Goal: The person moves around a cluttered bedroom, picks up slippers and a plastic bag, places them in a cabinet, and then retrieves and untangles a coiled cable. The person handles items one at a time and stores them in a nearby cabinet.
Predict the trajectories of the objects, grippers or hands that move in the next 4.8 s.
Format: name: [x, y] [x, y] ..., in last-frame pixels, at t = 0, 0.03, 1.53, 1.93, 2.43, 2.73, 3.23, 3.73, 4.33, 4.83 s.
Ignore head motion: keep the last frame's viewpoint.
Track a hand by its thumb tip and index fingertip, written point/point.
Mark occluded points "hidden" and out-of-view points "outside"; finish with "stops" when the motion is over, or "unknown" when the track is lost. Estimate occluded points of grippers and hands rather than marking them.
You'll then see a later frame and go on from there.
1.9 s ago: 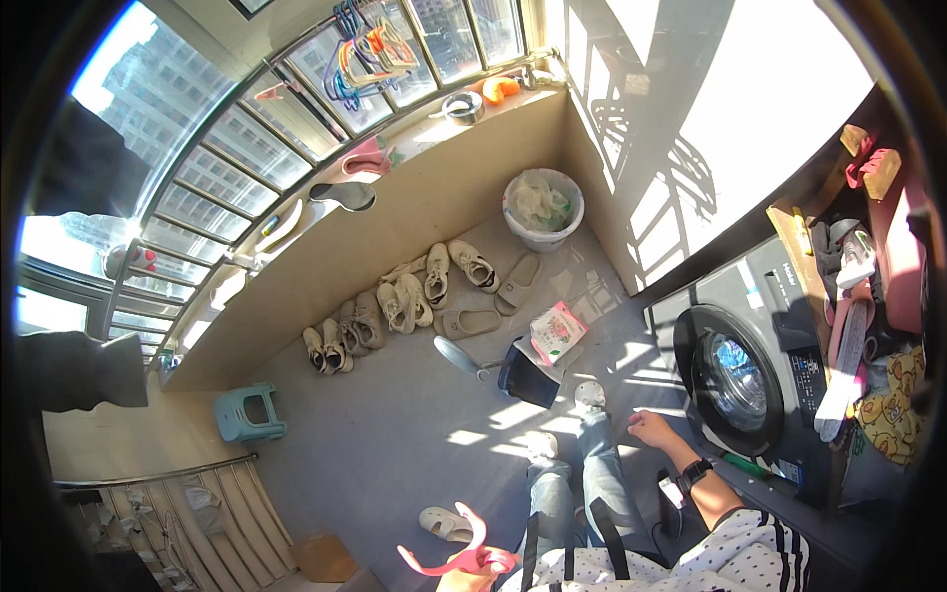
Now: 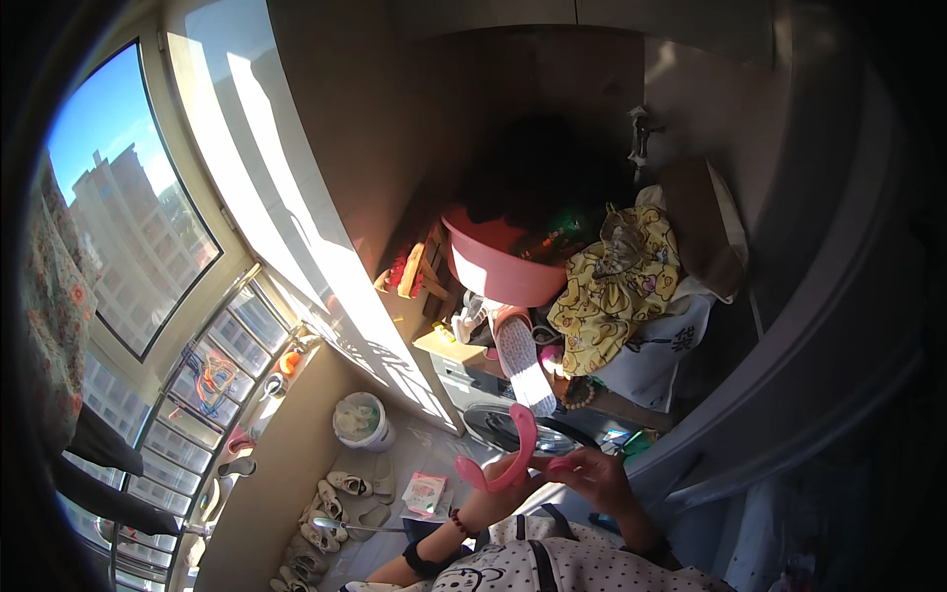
pink plastic U-shaped holder: [511, 474] [516, 470] hidden [540, 148] outside hidden hidden hidden hidden hidden
left hand: [545, 482]/[545, 465] [551, 479]/[552, 463] [477, 317]/[486, 314] [589, 156]/[598, 142] unknown
right hand: [555, 478]/[553, 469] [560, 476]/[559, 467] [559, 258]/[564, 251] [612, 312]/[615, 293] [792, 341]/[838, 277] [819, 288]/[869, 267] [817, 298]/[867, 285] unknown

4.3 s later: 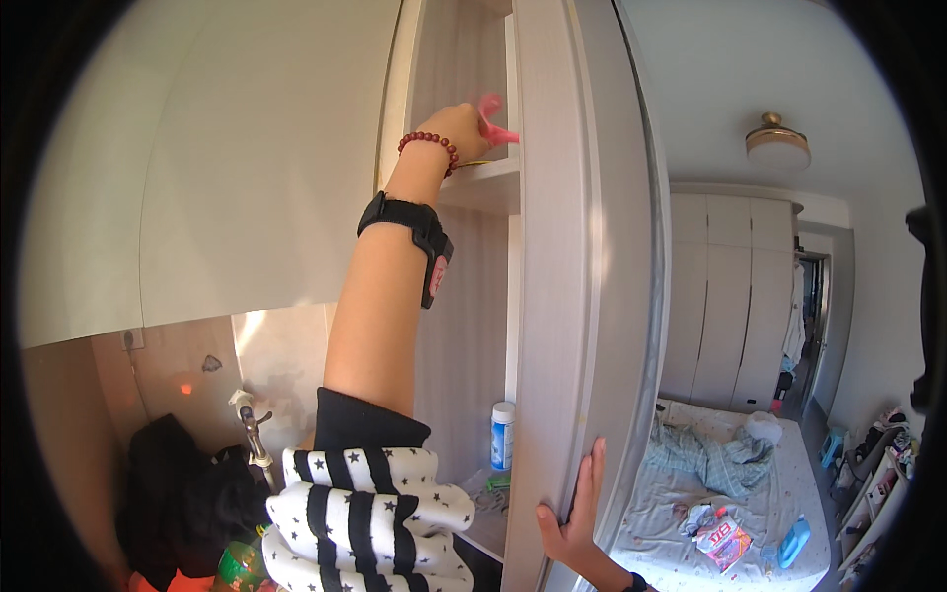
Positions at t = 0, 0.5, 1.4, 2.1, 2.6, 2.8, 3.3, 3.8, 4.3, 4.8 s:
small green plastic case: [499, 481] [499, 481] [499, 481] [499, 481] [512, 469] [490, 455] [471, 499] [486, 566] outside outside
left hand: [483, 142]/[478, 140] [495, 141]/[483, 151] [453, 415]/[455, 393] [497, 488]/[494, 471] [505, 479]/[508, 458] [491, 467]/[489, 450] [451, 505]/[476, 492] [465, 583]/[476, 552] outside outside
right hand: [543, 506]/[587, 455] [544, 506]/[589, 455] [553, 515]/[613, 458] [556, 520]/[617, 462] [557, 524]/[620, 468] [554, 522]/[611, 466] [530, 533]/[591, 488] [507, 572]/[495, 559] outside/[513, 577] outside

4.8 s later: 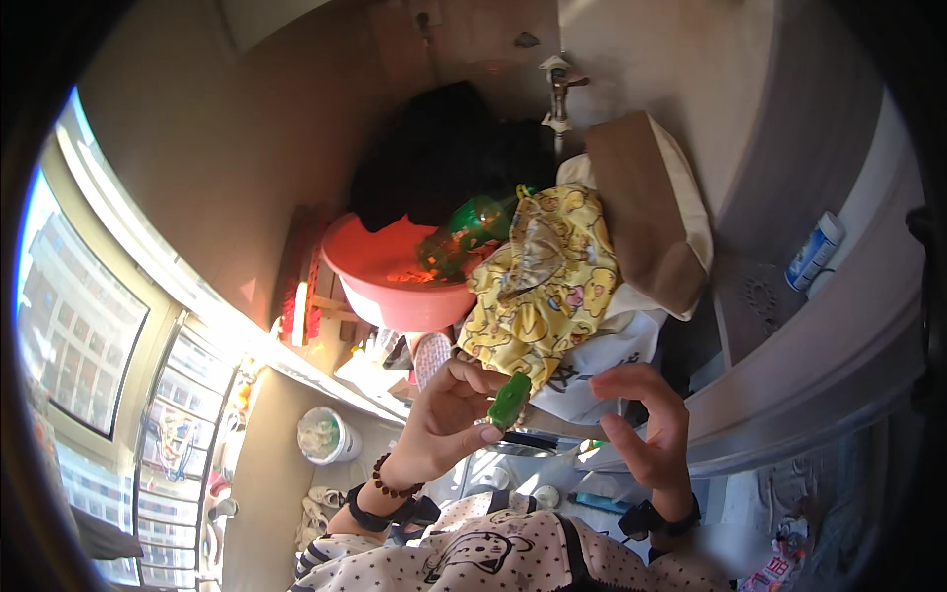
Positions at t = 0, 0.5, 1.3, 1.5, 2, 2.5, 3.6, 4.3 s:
small green plastic case: [509, 401] [358, 395] [294, 422] [294, 422] hidden hidden hidden hidden
round slotted metal drain cover: [761, 289] [761, 289] [761, 289] [761, 289] [761, 289] [761, 289] [774, 266] [774, 249]
left hand: [499, 435]/[485, 390] [359, 422]/[335, 398] [325, 462]/[323, 465] [369, 484]/[374, 486] [426, 492]/[433, 489] [691, 346]/[702, 318] [772, 259]/[768, 252] [757, 217]/[758, 222]
right hand: [606, 419]/[604, 391] [517, 398]/[512, 379] [573, 404]/[581, 378] [611, 402]/[622, 383] [703, 430]/[745, 420] [717, 408]/[748, 433] [708, 417]/[737, 430] [705, 410]/[726, 416]

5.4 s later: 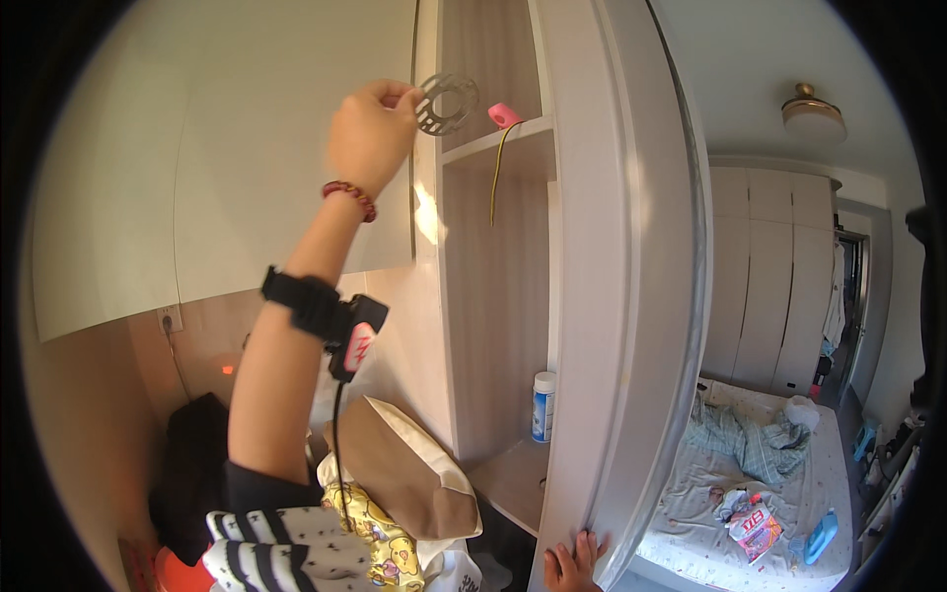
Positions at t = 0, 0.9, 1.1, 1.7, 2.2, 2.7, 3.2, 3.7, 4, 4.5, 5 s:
small round metal cap: [547, 481] [547, 481] [547, 481] [550, 481] [547, 464] [544, 444] [540, 446] [535, 447] hidden hidden hidden
left hand: [413, 92]/[407, 99] [454, 135]/[459, 122] [458, 209]/[463, 200] [542, 487]/[545, 473] [558, 446]/[560, 460] [548, 430]/[555, 455] [541, 432]/[554, 454] [533, 454]/[528, 439] [530, 459]/[528, 446] [577, 438]/[566, 440] [572, 445]/[581, 430]
right hand: [544, 557]/[551, 548] [546, 561]/[553, 555] [551, 561]/[561, 552] [570, 563]/[587, 547] [573, 578]/[588, 568] [570, 579]/[582, 569] [571, 574]/[583, 563] [571, 577]/[587, 563] [573, 579]/[592, 565] [567, 569]/[589, 552] [568, 570]/[579, 556]

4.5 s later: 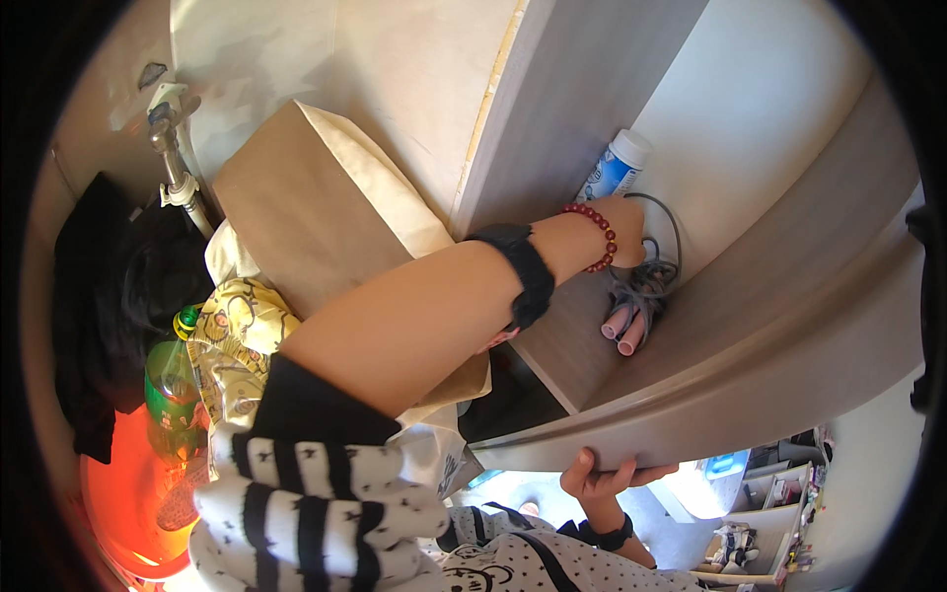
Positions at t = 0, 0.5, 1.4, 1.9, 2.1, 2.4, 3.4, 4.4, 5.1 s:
coiled gray jump rope with pink handles: [641, 296] [641, 296] [641, 296] [641, 296] [641, 296] [635, 311] [647, 241] [729, 470] [704, 516]
left hand: [636, 253]/[614, 246] [606, 249]/[622, 233] [632, 256]/[623, 233] [648, 225]/[644, 229] [648, 252]/[641, 251] [660, 297]/[633, 277] [677, 230]/[625, 207] [654, 531]/[606, 512] [592, 300]/[596, 276]
right hand: [579, 453]/[629, 454] [583, 457]/[617, 459] [573, 459]/[610, 464] [581, 453]/[621, 455] [586, 453]/[619, 449] [587, 454]/[613, 444] [590, 456]/[607, 446] [618, 557]/[591, 512] [660, 532]/[699, 482]

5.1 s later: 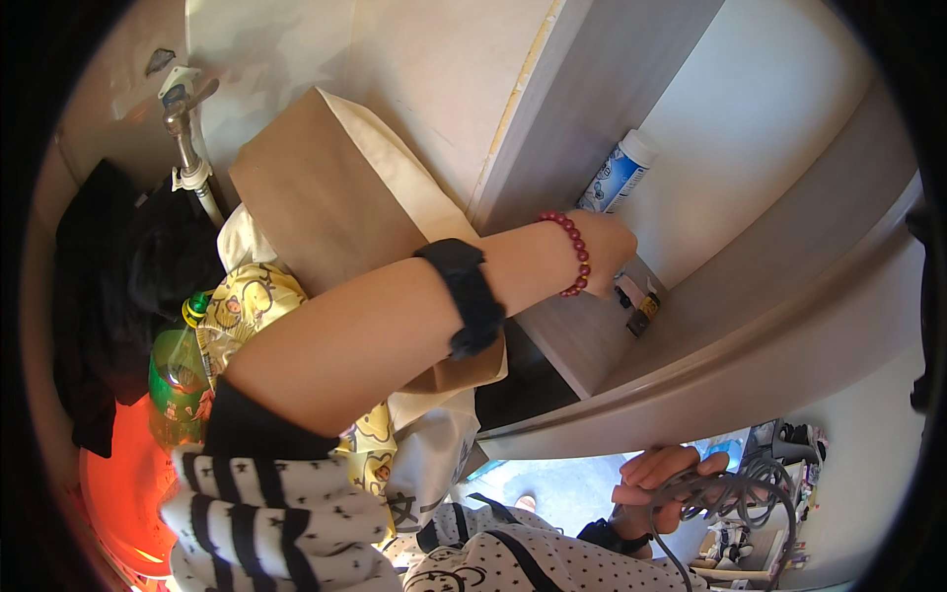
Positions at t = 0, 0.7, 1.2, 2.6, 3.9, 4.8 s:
coiled gray jump rope with pink handles: [710, 496] [713, 495] [705, 491] [712, 495] [697, 490] [690, 486]
small pale pink packet: [630, 289] [637, 291] [636, 269] [598, 259] hidden hidden
small black and yellow lighter: [644, 314] [644, 314] [644, 314] [632, 318] [590, 263] [590, 263]
left hand: [600, 291]/[603, 269] [617, 301]/[617, 288] [636, 267]/[611, 258] [642, 307]/[625, 301] [608, 297]/[582, 259] [604, 271]/[584, 253]
right hand: [669, 512]/[704, 464] [677, 511]/[709, 461] [679, 511]/[708, 463] [668, 507]/[707, 456] [658, 510]/[688, 459] [647, 497]/[681, 446]

